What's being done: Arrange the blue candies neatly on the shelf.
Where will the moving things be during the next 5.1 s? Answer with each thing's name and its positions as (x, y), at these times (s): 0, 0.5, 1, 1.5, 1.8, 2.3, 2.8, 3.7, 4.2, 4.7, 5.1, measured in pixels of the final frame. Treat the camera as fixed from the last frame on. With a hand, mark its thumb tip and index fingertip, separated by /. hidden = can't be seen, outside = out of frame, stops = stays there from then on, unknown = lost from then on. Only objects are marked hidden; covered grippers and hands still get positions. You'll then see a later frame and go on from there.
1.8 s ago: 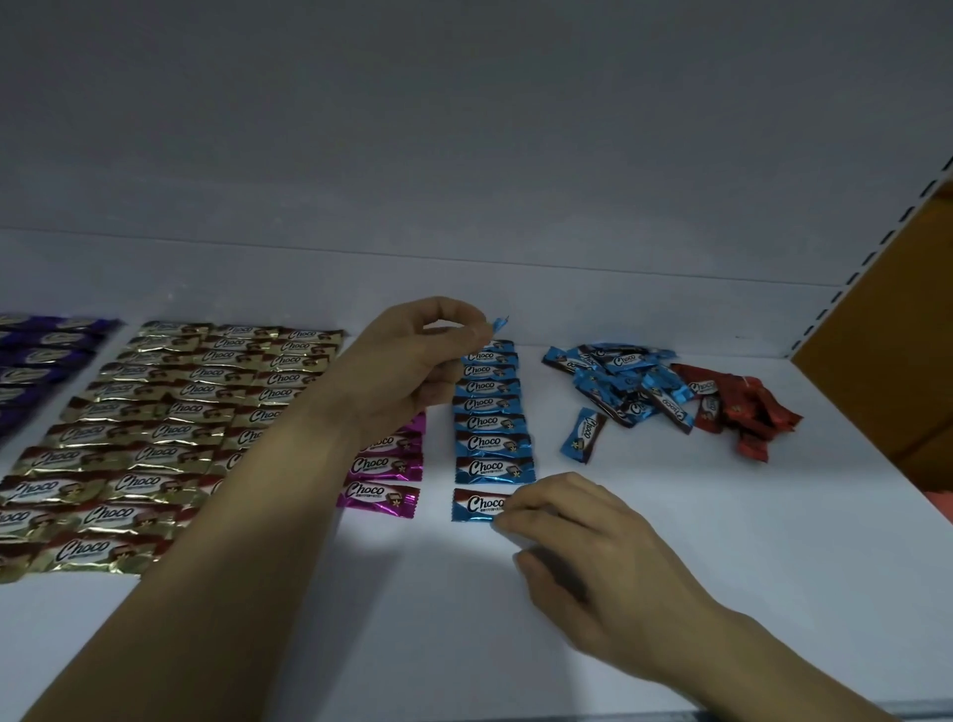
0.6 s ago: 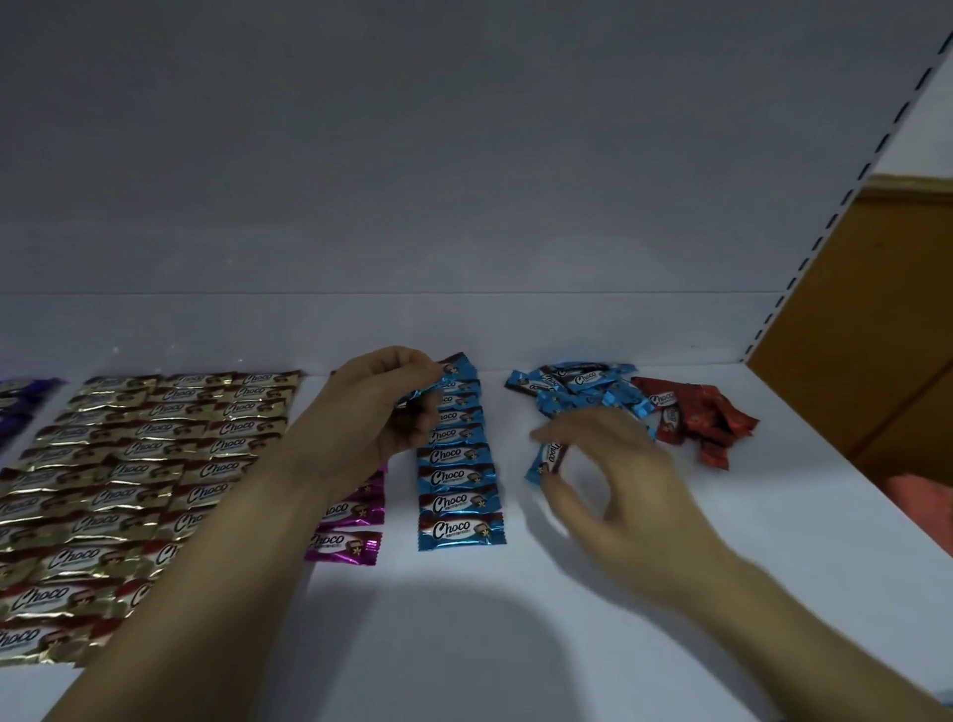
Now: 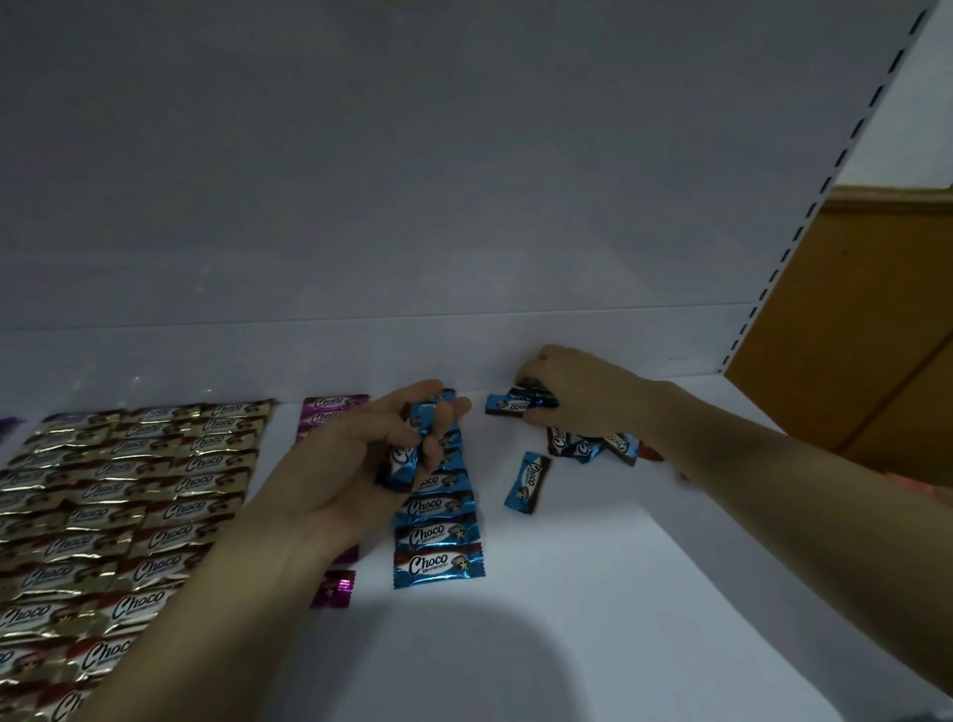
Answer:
blue Choco candy: (408, 447) (384, 451) (406, 451) (414, 451) hidden hidden hidden hidden hidden hidden hidden
bunch of blue candies: (530, 397) (517, 392) (539, 349) (460, 381) (420, 451) (366, 438) (354, 425) (334, 423) (330, 416) (321, 416) (302, 412)
blue Choco candy: hidden hidden hidden hidden (481, 577) (481, 577) (518, 505) (494, 388) (486, 405) (471, 394) (482, 391)
blue Choco candy: hidden hidden hidden hidden hidden (415, 499) (403, 509) (389, 498) (380, 496) (377, 487) (369, 471)
left hand: (427, 442)/(456, 386) (402, 417)/(428, 400) (411, 418)/(439, 393) (416, 401)/(435, 384) (386, 378)/(451, 383) (394, 372)/(388, 380) (342, 348)/(380, 378) (313, 356)/(355, 373) (309, 355)/(350, 371) (295, 361)/(339, 369) (263, 364)/(315, 367)
right hand: (525, 416)/(522, 392) (534, 404)/(531, 396) (536, 356)/(534, 343) (450, 383)/(440, 374) (393, 405)/(393, 363) (471, 475)/(468, 467) (532, 502)/(517, 483) (496, 385)/(515, 363) (509, 407)/(485, 399) (502, 410)/(475, 387) (400, 478)/(412, 455)

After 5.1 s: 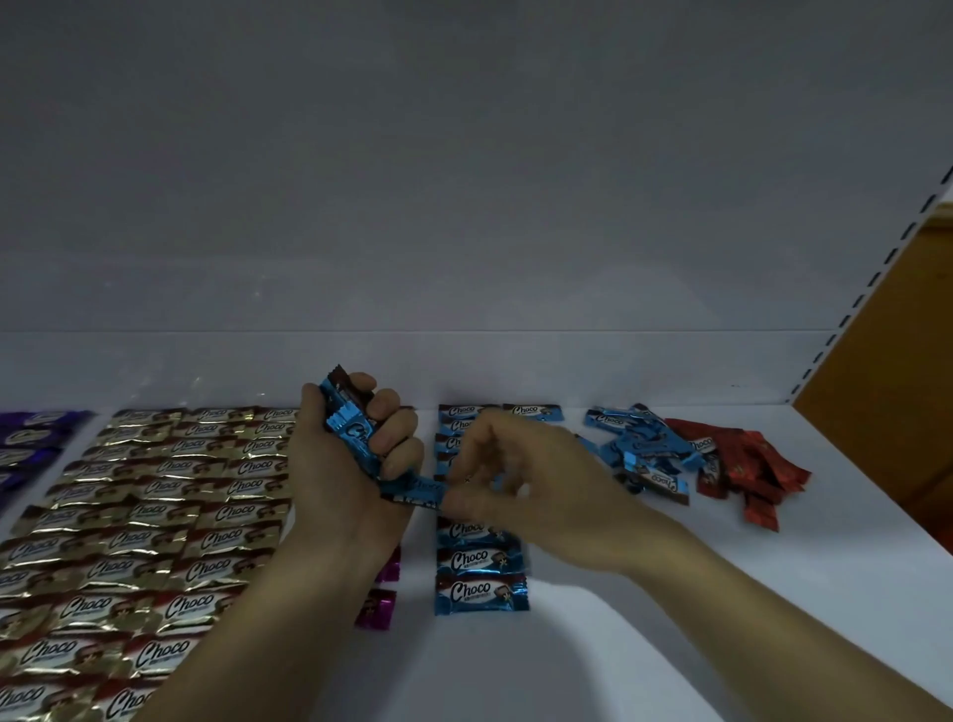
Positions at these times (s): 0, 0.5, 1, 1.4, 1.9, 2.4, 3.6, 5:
bunch of blue candies: (354, 429) (352, 422) (356, 419) (389, 430) (427, 434) (464, 438) (433, 427) (402, 398)
blue Choco candy: (417, 493) (531, 455) (587, 493) (541, 445) (525, 435) hidden (534, 432) (534, 432)
blue Choco candy: hidden hidden hidden hidden hidden (493, 423) (527, 452) (532, 451)
left hand: (319, 377)/(369, 384) (323, 367)/(368, 382) (330, 361)/(373, 379) (379, 382)/(425, 387) (434, 383)/(466, 393) (478, 406)/(500, 421) (455, 413)/(460, 399) (429, 383)/(445, 404)
right hand: (449, 504)/(461, 481) (541, 456)/(534, 452) (604, 477)/(592, 483) (560, 428)/(549, 420) (556, 466)/(524, 441) (509, 430)/(500, 390) (552, 475)/(527, 448) (565, 485)/(545, 484)

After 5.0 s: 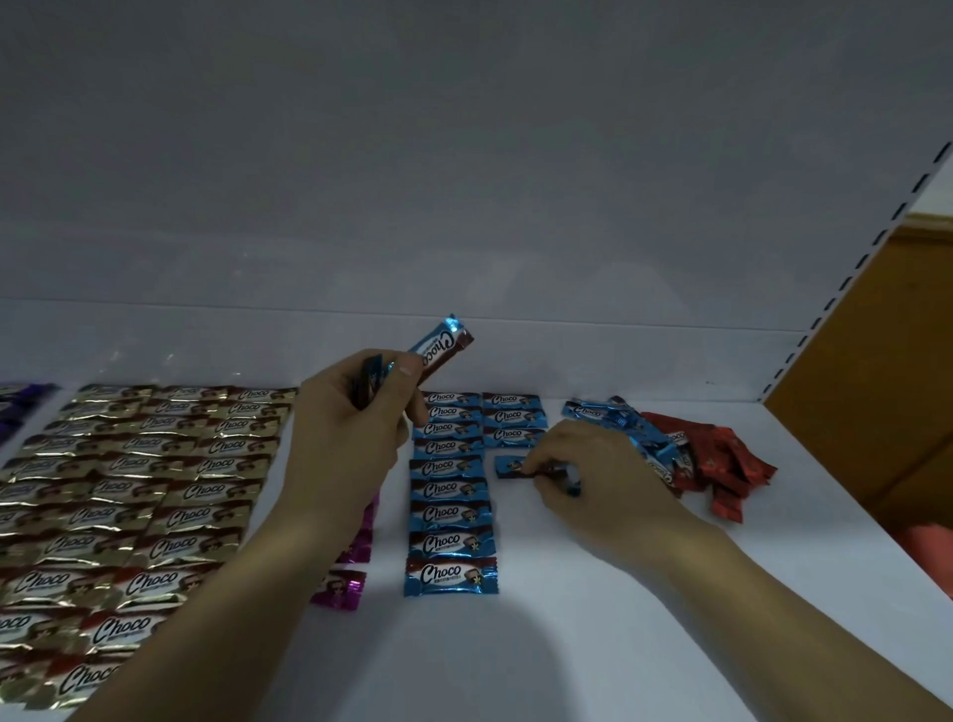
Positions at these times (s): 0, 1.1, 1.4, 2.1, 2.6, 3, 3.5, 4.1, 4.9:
bunch of blue candies: (380, 378) (400, 399) (401, 397) (402, 430) (391, 404) (392, 403) (394, 396) (412, 413) (404, 408)
blue Choco candy: (439, 345) (457, 368) (458, 368) (558, 420) (537, 483) (523, 479) stops
blue Choco candy: hidden hidden hidden hidden (444, 372) (452, 372) (468, 384) (538, 474) (519, 498)
left hand: (408, 364)/(424, 386) (435, 378)/(436, 404) (430, 376)/(439, 398) (421, 444)/(443, 384) (422, 379)/(433, 384) (423, 377)/(439, 383) (441, 402)/(452, 392) (421, 408)/(462, 396) (426, 391)/(447, 391)
right hand: (541, 473)/(521, 471) (521, 473)/(508, 463) (517, 471)/(499, 442) (541, 438)/(546, 400) (522, 490)/(533, 476) (511, 501)/(512, 496) (517, 457)/(512, 432) (545, 471)/(540, 468) (529, 470)/(515, 470)

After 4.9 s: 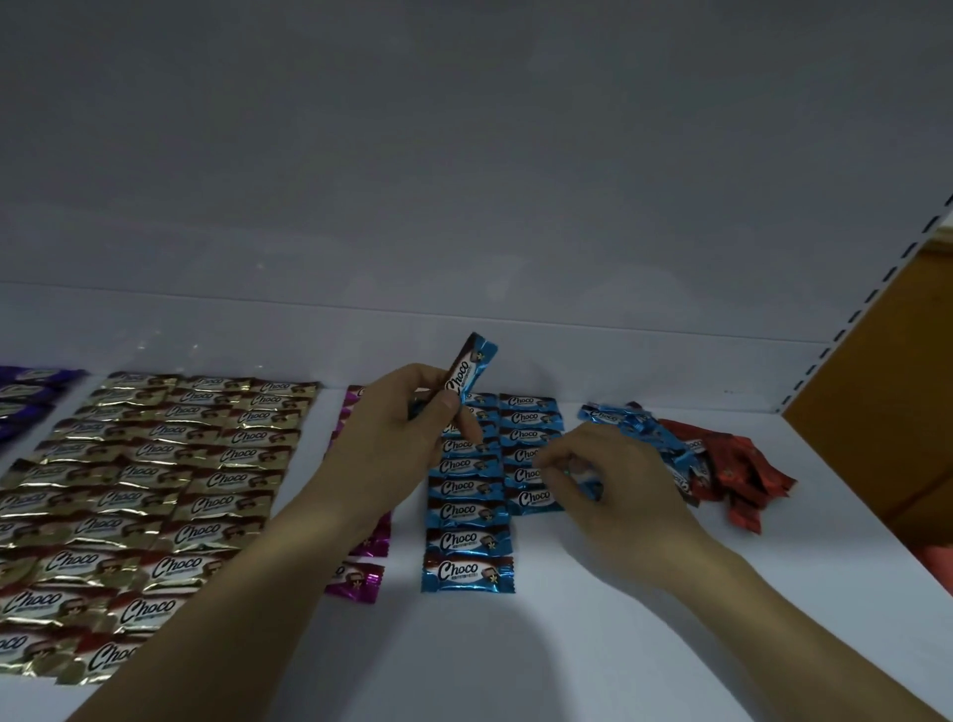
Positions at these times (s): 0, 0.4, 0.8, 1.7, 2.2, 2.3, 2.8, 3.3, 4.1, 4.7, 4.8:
blue Choco candy: (465, 372) (530, 430) (562, 468) (542, 525) stops
blue Choco candy: hidden hidden (419, 397) (419, 362) (501, 394) (516, 410) (566, 546) (546, 549) stops
bunch of blue candies: (643, 432) (643, 432) (643, 432) (643, 432) (643, 432) (643, 432) (643, 432) (643, 432) (643, 432) (763, 447) (760, 446)
left hand: (449, 389)/(469, 390) (513, 448)/(507, 478) (426, 419)/(448, 385) (409, 358)/(417, 367) (483, 420)/(478, 396) (500, 439)/(505, 420) (493, 466)/(488, 408) (495, 485)/(474, 422) (516, 478)/(497, 408) (700, 465)/(673, 419) (693, 455)/(667, 422)
right hand: (547, 471)/(533, 471) (535, 444)/(533, 404) (552, 486)/(559, 473) (559, 520)/(550, 514) (572, 457)/(570, 430) (565, 441)/(566, 397) (578, 548)/(576, 543) (572, 581)/(555, 565) (724, 431)/(694, 397) (727, 438)/(702, 420) (734, 434)/(713, 419)

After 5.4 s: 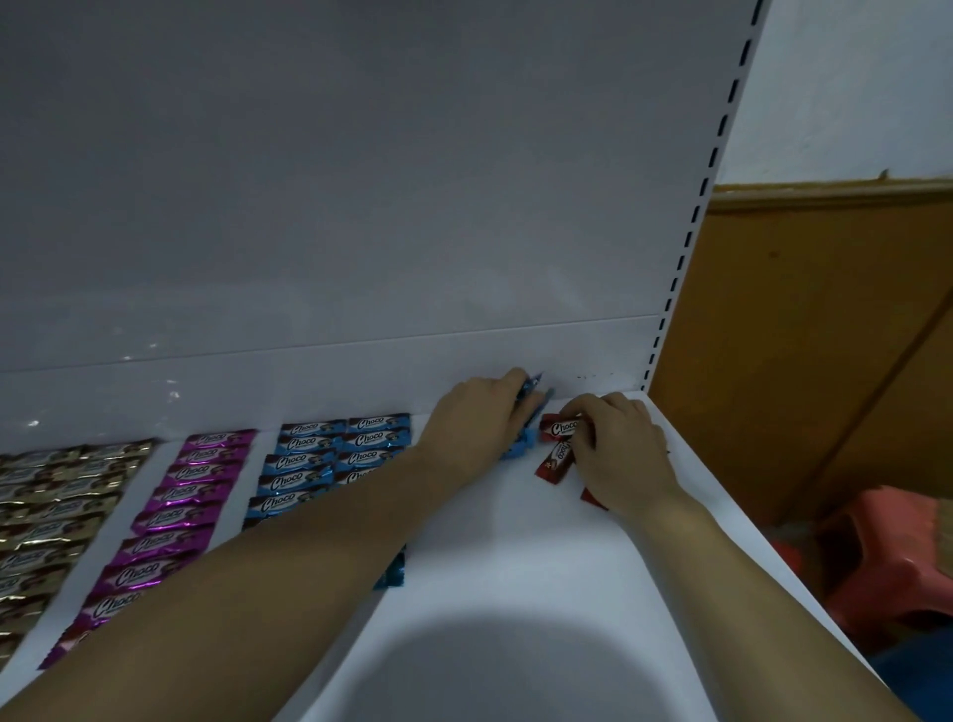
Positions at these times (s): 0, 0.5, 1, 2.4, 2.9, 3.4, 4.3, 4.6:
bunch of blue candies: (524, 417) (471, 375) (318, 417) hidden hidden (250, 475) (161, 453) (130, 440)
blue Choco candy: hidden (519, 475) (479, 459) hidden (356, 606) stops
blue Choco candy: hidden hidden hidden hidden hidden (351, 428) (429, 417) (430, 417)
left hand: (537, 389)/(515, 391) (460, 317)/(477, 343) (313, 347)/(341, 357) unknown
right hand: (580, 418)/(565, 406) (569, 411)/(557, 395) (465, 472)/(459, 472) unknown

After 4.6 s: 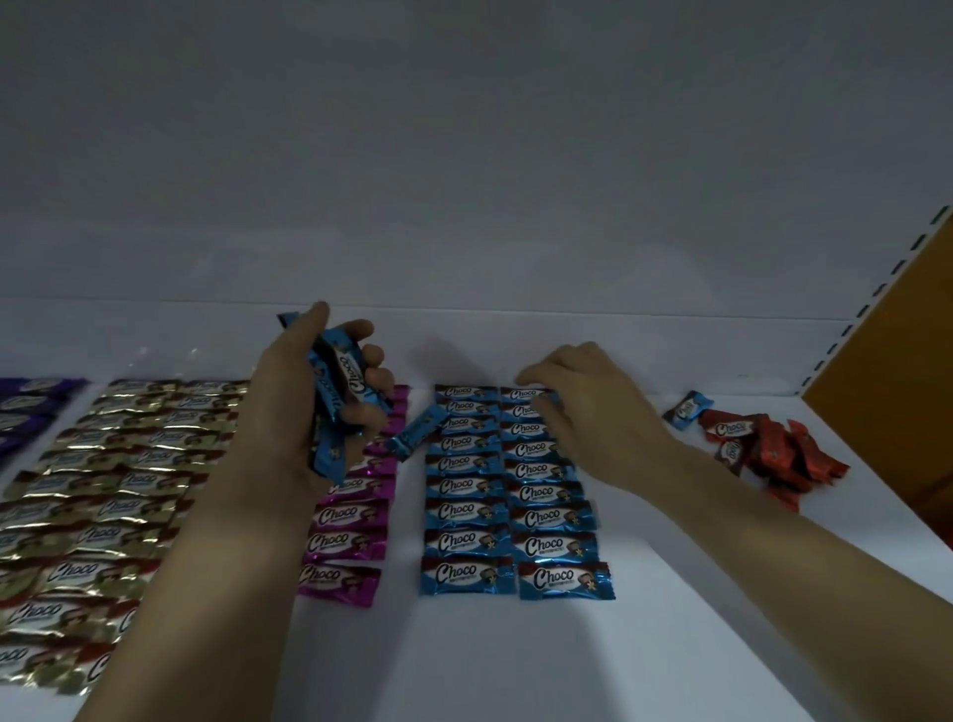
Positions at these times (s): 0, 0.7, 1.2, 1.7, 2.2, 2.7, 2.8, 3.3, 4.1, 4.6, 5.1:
bunch of blue candies: (337, 387) (303, 376) (383, 390) (342, 380) (323, 374) (202, 364) (187, 367) (155, 363) (189, 375) (210, 383) (314, 400)
blue Choco candy: (418, 430) (408, 433) (606, 420) (600, 429) (589, 413) stops
pink Choco candy: hidden (366, 454) (366, 454) (366, 454) (366, 454) (366, 454) (350, 453) (349, 454) (340, 490) (340, 490) hidden
pink Choco candy: (338, 584) (338, 584) (338, 584) (338, 584) (338, 584) (338, 584) (338, 584) (338, 584) (338, 584) (317, 580) (307, 599)
left hand: (331, 302)/(376, 331) (291, 304)/(332, 319) (370, 308)/(404, 339) (327, 302)/(367, 329) (299, 298)/(343, 323) (170, 283)/(226, 317) (154, 290)/(211, 321) (115, 286)/(178, 313) (161, 298)/(217, 326) (179, 309)/(233, 338) (292, 330)/(340, 348)
right hand: (540, 398)/(525, 380) (414, 427)/(407, 411) (622, 426)/(612, 415) (633, 454)/(605, 428) (620, 450)/(594, 411) (390, 437)/(376, 420) (353, 435)/(336, 421) (358, 451)/(347, 443) (367, 448)/(360, 448) (334, 596)/(343, 583) (344, 518)/(338, 449)

